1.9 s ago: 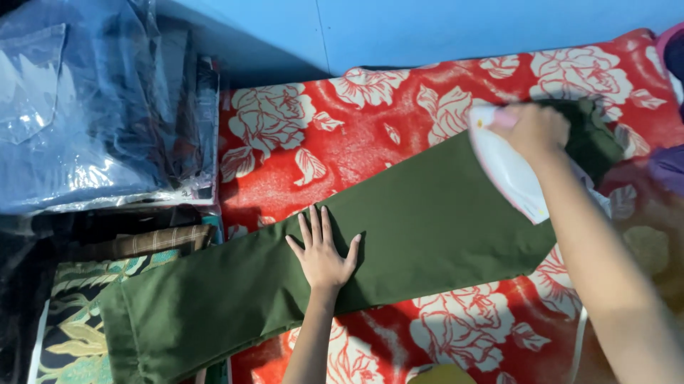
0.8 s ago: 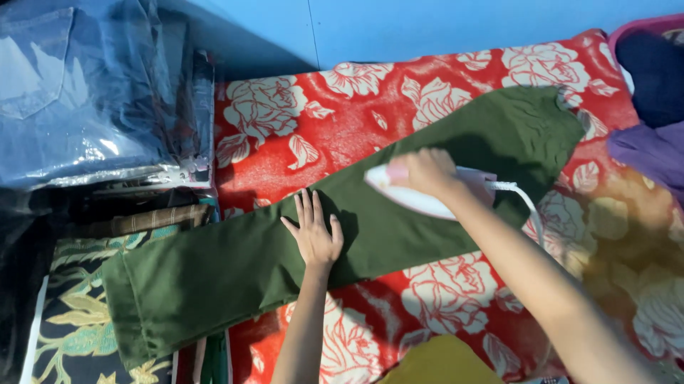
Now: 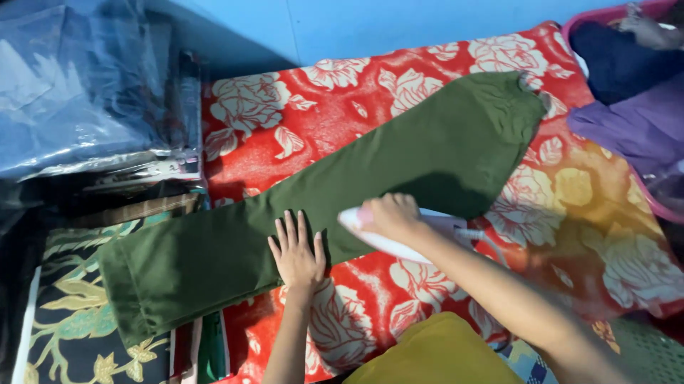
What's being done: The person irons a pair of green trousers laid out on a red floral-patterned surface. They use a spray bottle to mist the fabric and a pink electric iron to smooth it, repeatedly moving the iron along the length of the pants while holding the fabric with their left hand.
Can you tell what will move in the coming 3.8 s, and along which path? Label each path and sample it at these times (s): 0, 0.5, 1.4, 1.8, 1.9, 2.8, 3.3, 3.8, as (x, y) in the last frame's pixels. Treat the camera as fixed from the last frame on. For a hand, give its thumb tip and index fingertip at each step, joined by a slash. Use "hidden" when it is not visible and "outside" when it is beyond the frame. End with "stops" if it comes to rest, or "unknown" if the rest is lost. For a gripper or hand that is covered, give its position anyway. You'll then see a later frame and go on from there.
pink and white electric iron: (404, 231) (502, 224) (498, 174) (481, 167) (495, 162) (494, 173) (479, 163) (470, 146)
left hand: (320, 236)/(301, 213) (329, 232)/(302, 213) (362, 232)/(326, 205) (365, 237)/(328, 208) (364, 238)/(328, 210) (448, 210)/(411, 183) stops
right hand: (363, 228)/(370, 210) (473, 178)/(500, 178) (484, 159)/(480, 133) (471, 153)/(461, 128) (484, 154)/(473, 129) (487, 161)/(479, 144) (458, 148)/(457, 128) (452, 124)/(459, 107)

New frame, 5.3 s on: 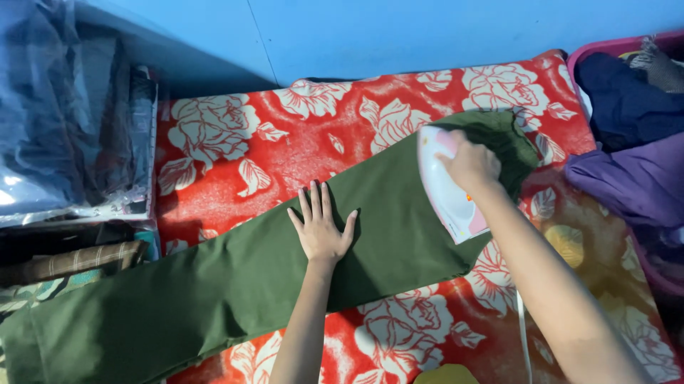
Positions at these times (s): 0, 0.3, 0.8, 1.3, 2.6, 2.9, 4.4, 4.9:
pink and white electric iron: (453, 185) (474, 201) (532, 291) (564, 298) stops
green trousers: (305, 254) (305, 254) (305, 254) (327, 246) (436, 101) (430, 157) (411, 197) (411, 197)
purple spray bottle: outside outside outside hidden hidden hidden (593, 249) (343, 372)
left hand: (357, 215)/(324, 185) (356, 215)/(324, 186) (332, 213)/(305, 186) (233, 251)/(194, 241) (189, 260)/(165, 236) (203, 306)/(203, 273) (238, 278)/(204, 258) (205, 315)/(191, 295)
right hand: (437, 157)/(451, 137) (459, 173)/(474, 152) (517, 257)/(532, 231) (481, 154)/(473, 130) (633, 83)/(649, 81) (590, 152)/(581, 138) (621, 219)/(622, 197) (311, 360)/(298, 356)

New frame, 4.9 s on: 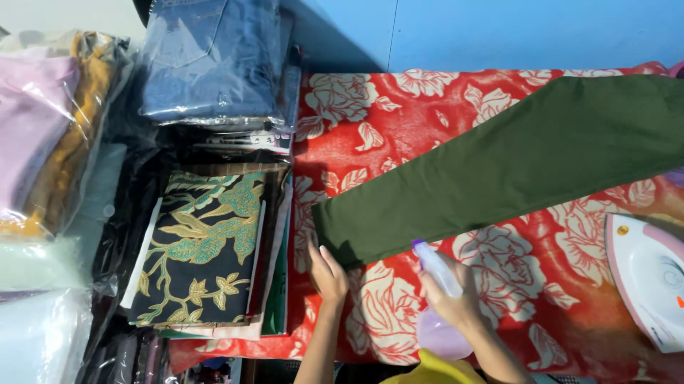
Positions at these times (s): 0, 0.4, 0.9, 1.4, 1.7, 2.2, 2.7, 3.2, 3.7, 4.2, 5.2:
purple spray bottle: (441, 304) (489, 317) (566, 309) (637, 293) (664, 275) (654, 285) (632, 291) (591, 304) (548, 316) (518, 321) (641, 301)
left hand: (321, 249)/(310, 234) (318, 243)/(309, 233) (336, 238)/(316, 233) (338, 238)/(317, 231) (340, 237)/(319, 232) (340, 238)/(318, 233) (331, 238)/(316, 231) (317, 246)/(313, 238) (311, 248)/(313, 246) (305, 255)/(306, 246) (322, 245)/(317, 249)
right hand: (426, 272)/(415, 268) (486, 288)/(474, 301) (569, 278)/(557, 277) (661, 260)/(659, 228) outside outside (637, 263)/(621, 267) (587, 274)/(575, 286) (534, 301)/(518, 292) (499, 319)/(481, 307) (637, 279)/(621, 289)

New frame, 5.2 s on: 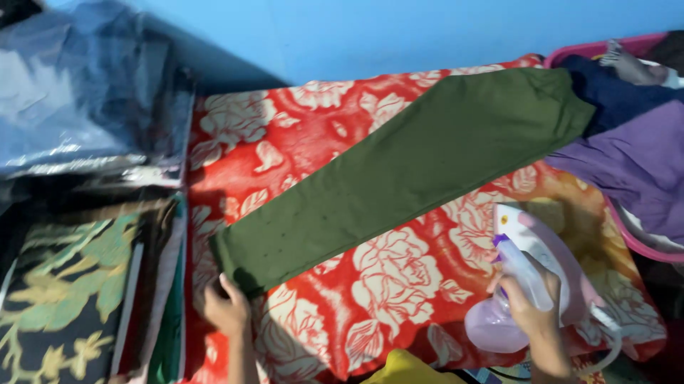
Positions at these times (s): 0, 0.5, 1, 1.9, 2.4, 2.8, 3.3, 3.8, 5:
pink and white electric iron: (542, 263) (542, 263) (542, 263) (245, 234) (234, 231) (233, 235) (250, 229) (259, 231) (286, 240)
purple spray bottle: (508, 301) (642, 243) (645, 203) hidden hidden hidden hidden hidden hidden
left hand: (221, 277)/(219, 281) (232, 280)/(212, 286) (238, 276)/(216, 273) (231, 276)/(215, 269) (233, 278)/(215, 273) (230, 281)/(214, 275) (226, 281)/(205, 257) (227, 258)/(220, 233) (225, 260)/(218, 236)
right hand: (504, 279)/(491, 290) outside (654, 227)/(663, 239) (249, 244)/(241, 223) (226, 234)/(226, 216) (230, 238)/(232, 222) (247, 228)/(250, 213) (258, 239)/(257, 223) (276, 213)/(284, 193)

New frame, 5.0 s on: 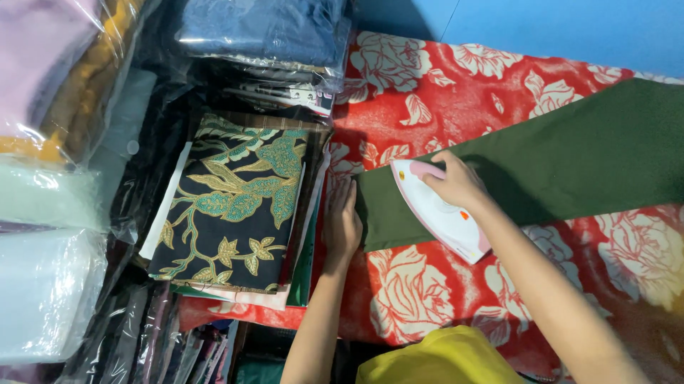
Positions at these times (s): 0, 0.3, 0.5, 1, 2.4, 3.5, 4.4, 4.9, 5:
pink and white electric iron: (442, 210) (402, 221) (396, 202) (396, 200) (474, 202) (425, 206) (436, 213) (426, 190) (425, 188)
left hand: (351, 209)/(354, 183) (349, 208)/(353, 183) (349, 208)/(352, 182) (349, 207)/(353, 181) (356, 210)/(358, 186) (346, 211)/(355, 186) (346, 207)/(350, 185) (363, 220)/(350, 191) (363, 221)/(358, 194)
right hand: (424, 179)/(433, 162) (388, 186)/(392, 174) (383, 161)/(389, 158) (385, 158)/(392, 151) (455, 176)/(454, 156) (392, 216)/(387, 194) (405, 226)/(399, 204) (389, 178)/(395, 159) (386, 172)/(398, 156)

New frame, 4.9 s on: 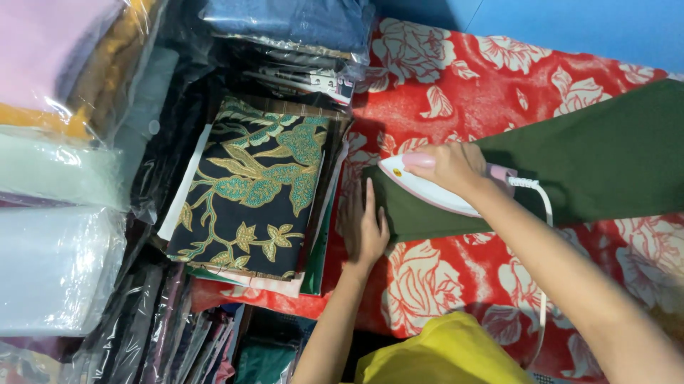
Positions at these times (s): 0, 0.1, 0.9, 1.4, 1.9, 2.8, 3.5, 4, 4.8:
pink and white electric iron: (446, 183) (445, 181) (456, 198) (452, 191) (458, 200) (473, 212) (552, 205) (512, 216) (631, 215)
left hand: (381, 211)/(369, 180) (380, 212)/(377, 184) (381, 208)/(369, 186) (380, 208)/(368, 187) (377, 207)/(368, 187) (372, 209)/(368, 184) (436, 217)/(416, 184) (428, 211)/(413, 183) (441, 220)/(413, 185)
right hand: (410, 169)/(416, 150) (407, 163)/(420, 147) (422, 192)/(425, 175) (415, 183)/(422, 164) (426, 207)/(424, 186) (428, 208)/(447, 204) (518, 175)/(537, 185) (464, 205)/(481, 205) (587, 211)/(606, 209)

